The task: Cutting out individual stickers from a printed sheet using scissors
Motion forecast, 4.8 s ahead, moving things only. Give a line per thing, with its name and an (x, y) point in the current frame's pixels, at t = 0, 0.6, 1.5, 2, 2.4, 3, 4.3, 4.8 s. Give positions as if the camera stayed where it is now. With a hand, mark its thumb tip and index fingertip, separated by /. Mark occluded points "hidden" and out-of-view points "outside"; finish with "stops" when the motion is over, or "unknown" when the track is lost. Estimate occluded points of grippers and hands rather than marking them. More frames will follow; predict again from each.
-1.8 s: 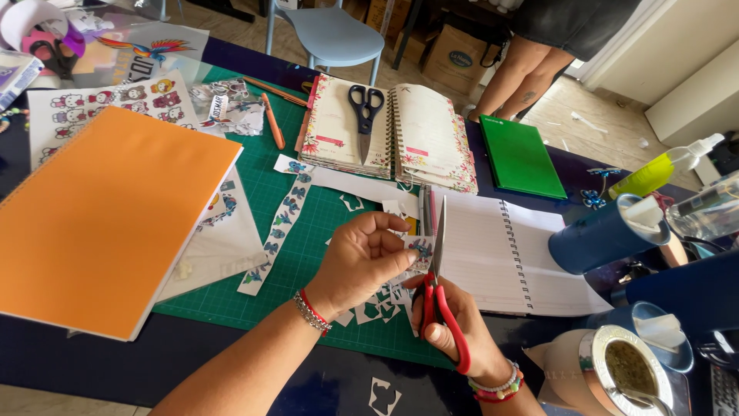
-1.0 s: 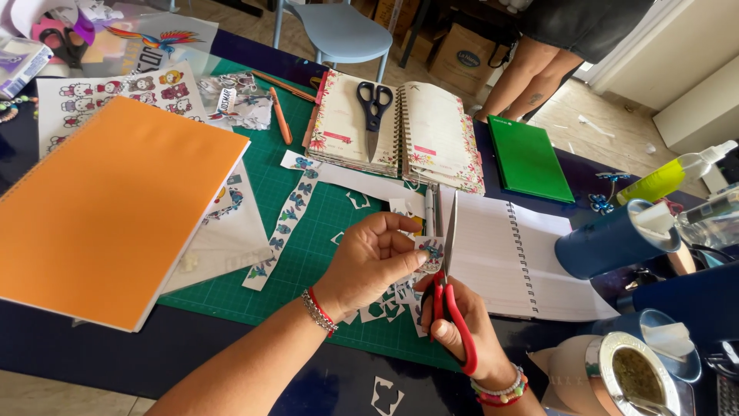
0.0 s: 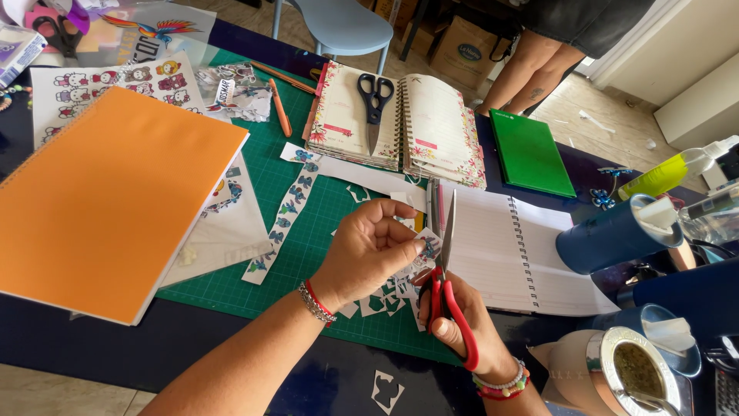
left hand: (420, 245)/(417, 219) (422, 248)/(419, 222) (421, 242)/(415, 220) (422, 245)/(419, 222) (424, 249)/(422, 230) (426, 253)/(426, 241) (424, 247)/(423, 231) (422, 243)/(424, 227)

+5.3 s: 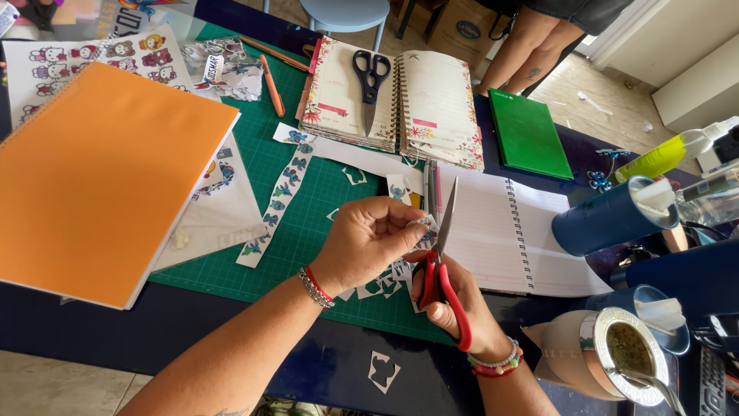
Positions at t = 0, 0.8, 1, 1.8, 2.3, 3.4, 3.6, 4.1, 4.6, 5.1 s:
red-handled scissors: (434, 260) (434, 260) (435, 259) (432, 260) (435, 259) (436, 258) (433, 258) (438, 259) (443, 251) (481, 236)
left hand: (423, 232)/(425, 220) (426, 235)/(427, 224) (426, 234)/(426, 225) (425, 234)/(424, 224) (428, 233)/(425, 228) (419, 223)/(423, 213) (416, 221)/(416, 212) (381, 182)/(382, 174) (204, 154)/(236, 165) (199, 165)/(240, 166)
right hand: (431, 308)/(405, 259) (432, 307)/(405, 258) (431, 307)/(407, 263) (430, 310)/(404, 264) (429, 302)/(409, 264) (425, 303)/(411, 274) (423, 304)/(410, 276) (429, 295)/(415, 269) (427, 283)/(418, 263) (457, 264)/(447, 244)

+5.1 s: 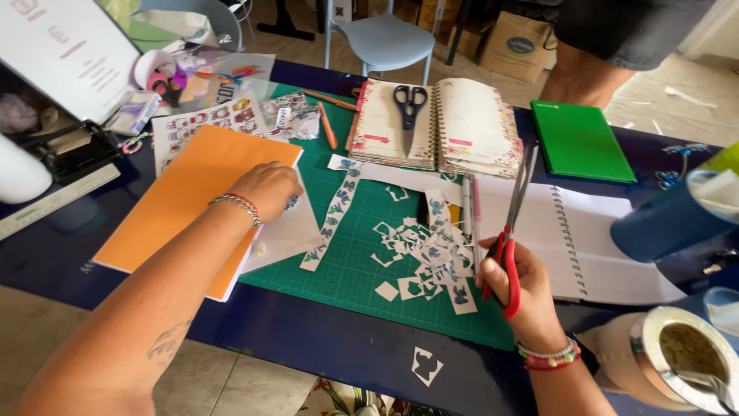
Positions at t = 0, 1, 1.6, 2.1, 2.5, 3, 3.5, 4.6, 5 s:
red-handled scissors: (507, 237) (499, 242) (464, 288) (461, 293) (463, 296) (463, 292) (483, 244) (444, 265) (446, 262)
shorter blue cartoon sticker strip: (447, 252) (452, 248) (428, 247) (432, 250) (435, 242) (423, 196) stops
small blue cartoon sticker piece: hidden hidden hidden hidden (422, 253) (421, 248) (402, 234) (436, 220) (442, 228)
left hand: (273, 193)/(303, 192) (417, 202)/(419, 200) (410, 246)/(430, 214) (409, 266)/(436, 240) (406, 272)/(436, 246) (405, 268)/(434, 241) (392, 255)/(415, 223) (433, 219)/(426, 210) (440, 226)/(430, 221)
right hand: (482, 262)/(478, 247) (483, 258)/(471, 250) (470, 323)/(447, 305) (466, 326)/(449, 313) (463, 332)/(450, 317) (464, 334)/(452, 313) (466, 272)/(464, 257) (427, 301)/(424, 261) (429, 297)/(426, 261)

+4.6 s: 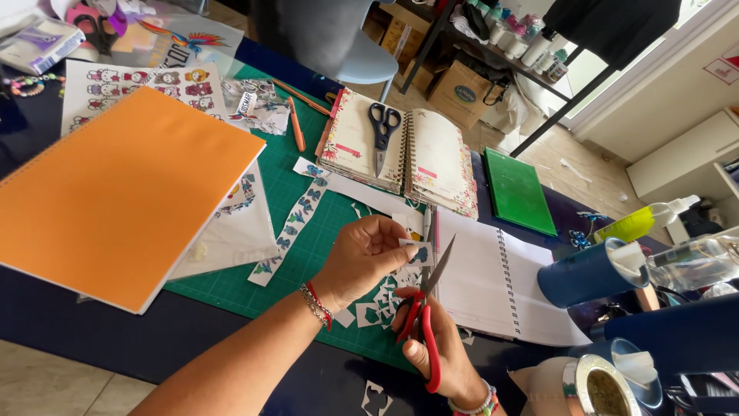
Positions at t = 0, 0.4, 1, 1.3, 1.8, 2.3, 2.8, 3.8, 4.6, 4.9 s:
red-handled scissors: (421, 302) (424, 299) (426, 298) (426, 297) (428, 297) (431, 297) (429, 297) (434, 295) stops
small blue cartoon sticker piece: (417, 253) (420, 262) (422, 262) (421, 261) (421, 260) (424, 268) (424, 266) (426, 267) (429, 259) (428, 257)
left hand: (415, 252)/(408, 241) (419, 260)/(409, 252) (420, 262)/(412, 254) (419, 261)/(410, 253) (419, 260)/(411, 253) (422, 267)/(414, 258) (422, 262)/(419, 255) (428, 280)/(425, 263) (426, 272)/(421, 253) (423, 267)/(422, 250)
right hand: (408, 342)/(396, 293) (409, 337)/(397, 293) (411, 334)/(397, 295) (411, 334)/(398, 299) (411, 330)/(401, 301) (423, 334)/(402, 297) (422, 333)/(403, 300) (428, 336)/(406, 298) (432, 337)/(408, 303) (430, 340)/(406, 304)

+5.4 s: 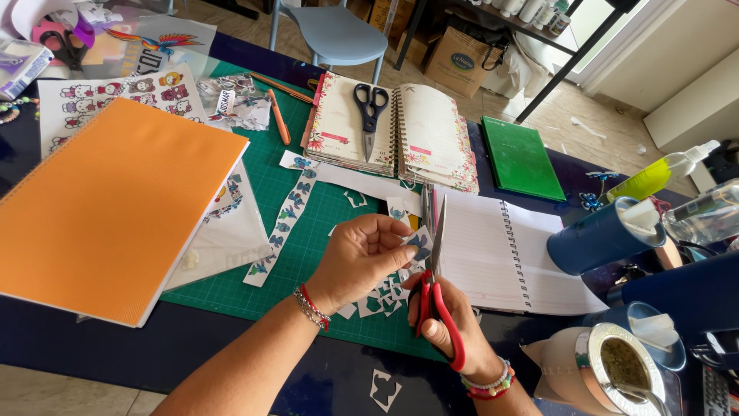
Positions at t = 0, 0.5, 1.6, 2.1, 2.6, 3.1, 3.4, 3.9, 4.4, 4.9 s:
small blue cartoon sticker piece: (418, 243) (412, 237) (413, 243) (418, 253) (430, 251) (430, 254) (427, 251) (423, 248) (418, 243) (423, 248)
left hand: (414, 252)/(411, 238) (409, 243)/(404, 227) (413, 247)/(408, 235) (416, 251)/(415, 238) (424, 257)/(419, 249) (425, 259)/(419, 252) (420, 253)/(418, 247) (417, 249)/(416, 241) (410, 241)/(413, 233) (425, 262)/(424, 255)

